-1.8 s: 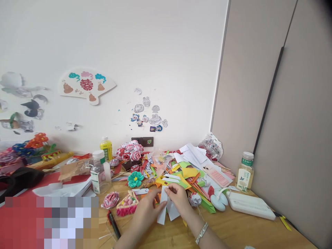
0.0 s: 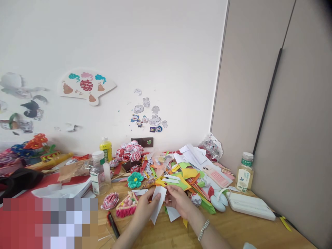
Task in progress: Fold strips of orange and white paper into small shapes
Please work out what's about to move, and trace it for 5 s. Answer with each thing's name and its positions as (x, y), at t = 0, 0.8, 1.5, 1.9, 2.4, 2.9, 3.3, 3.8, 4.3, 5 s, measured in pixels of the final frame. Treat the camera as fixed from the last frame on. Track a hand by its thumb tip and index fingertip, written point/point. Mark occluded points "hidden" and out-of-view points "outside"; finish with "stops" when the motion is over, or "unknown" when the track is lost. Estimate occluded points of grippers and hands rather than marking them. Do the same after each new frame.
left hand: (161, 193)/(163, 190) (162, 194)/(163, 197) (163, 194)/(164, 198) (164, 194)/(165, 197) (161, 194)/(162, 199) (162, 194)/(163, 200) (163, 195)/(163, 200) (161, 197)/(164, 201) (162, 197)/(165, 203) (161, 196)/(162, 203)
right hand: (168, 187)/(164, 192) (166, 191)/(163, 195) (165, 192)/(163, 193) (164, 194)/(162, 193) (163, 195)/(162, 192) (163, 195)/(163, 194) (163, 196)/(163, 194) (163, 193)/(164, 195) (164, 193)/(165, 197) (163, 194)/(167, 204)

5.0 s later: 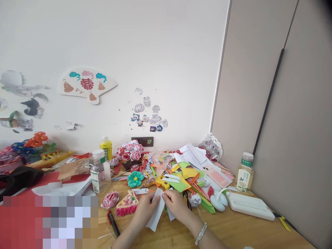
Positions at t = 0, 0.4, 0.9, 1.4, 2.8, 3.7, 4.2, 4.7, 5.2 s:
white paper strip with folds: (156, 210) (156, 208) (163, 215) (155, 185) (163, 183) (163, 183) (163, 184) (166, 183) (166, 183)
left hand: (161, 195)/(162, 202) (159, 194)/(160, 198) (158, 194)/(159, 191) (146, 183)/(146, 179) (163, 194)/(162, 196) (164, 195)/(160, 202) stops
right hand: (163, 193)/(167, 204) (164, 194)/(167, 204) (163, 195)/(166, 204) (172, 185)/(169, 185) (164, 193)/(164, 194) (165, 193)/(164, 194) (165, 195)/(163, 191) (166, 192)/(164, 191) (166, 192)/(163, 192)

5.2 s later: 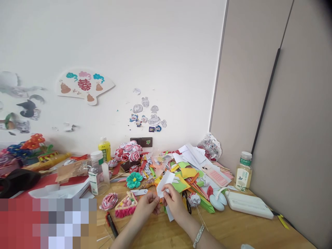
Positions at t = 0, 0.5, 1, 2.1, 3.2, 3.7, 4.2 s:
white paper strip with folds: (164, 184) (159, 184) (160, 187) (158, 207) (158, 208) (159, 211) (159, 212)
left hand: (163, 196)/(159, 203) (161, 194)/(158, 201) (163, 196)/(160, 202) (156, 189)/(155, 193) (156, 189)/(156, 195) (159, 191)/(160, 196) (158, 192)/(161, 196)
right hand: (165, 192)/(162, 192) (163, 195)/(161, 190) (166, 193)/(164, 184) (162, 199)/(153, 192) (162, 200)/(154, 192) (161, 196)/(161, 201) (162, 196)/(162, 202)

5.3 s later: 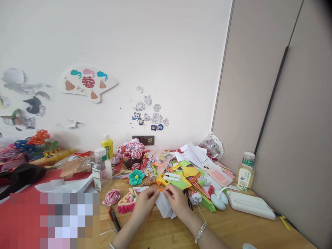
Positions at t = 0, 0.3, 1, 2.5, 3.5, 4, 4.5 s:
white paper strip with folds: (164, 205) (164, 203) (163, 184) stops
left hand: (160, 191)/(159, 198) (161, 196)/(159, 204) (160, 188)/(158, 194) (163, 191)/(163, 192) (162, 190)/(159, 197) stops
right hand: (166, 191)/(165, 194) (164, 192)/(163, 195) (162, 199)/(157, 194) (164, 192)/(164, 188) (164, 193)/(163, 189) (163, 194)/(162, 194) (164, 194)/(163, 191)

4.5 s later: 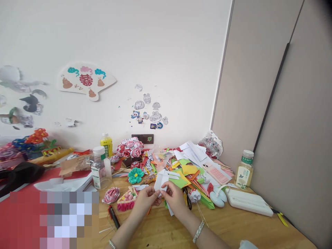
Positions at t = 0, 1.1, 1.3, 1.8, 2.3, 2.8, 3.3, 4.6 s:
white paper strip with folds: (161, 182) (161, 181) (162, 181) (162, 182) (161, 186) stops
left hand: (162, 190)/(159, 195) (161, 190)/(157, 195) (160, 190)/(158, 195) (161, 189)/(159, 194) (156, 188)/(156, 193) (158, 186)/(159, 188) (157, 184)/(158, 184) (157, 184)/(158, 182)
right hand: (163, 192)/(162, 189) (163, 192)/(161, 189) (163, 192)/(161, 188) (163, 191)/(162, 187) (172, 182)/(169, 181) (169, 183)/(167, 182) stops

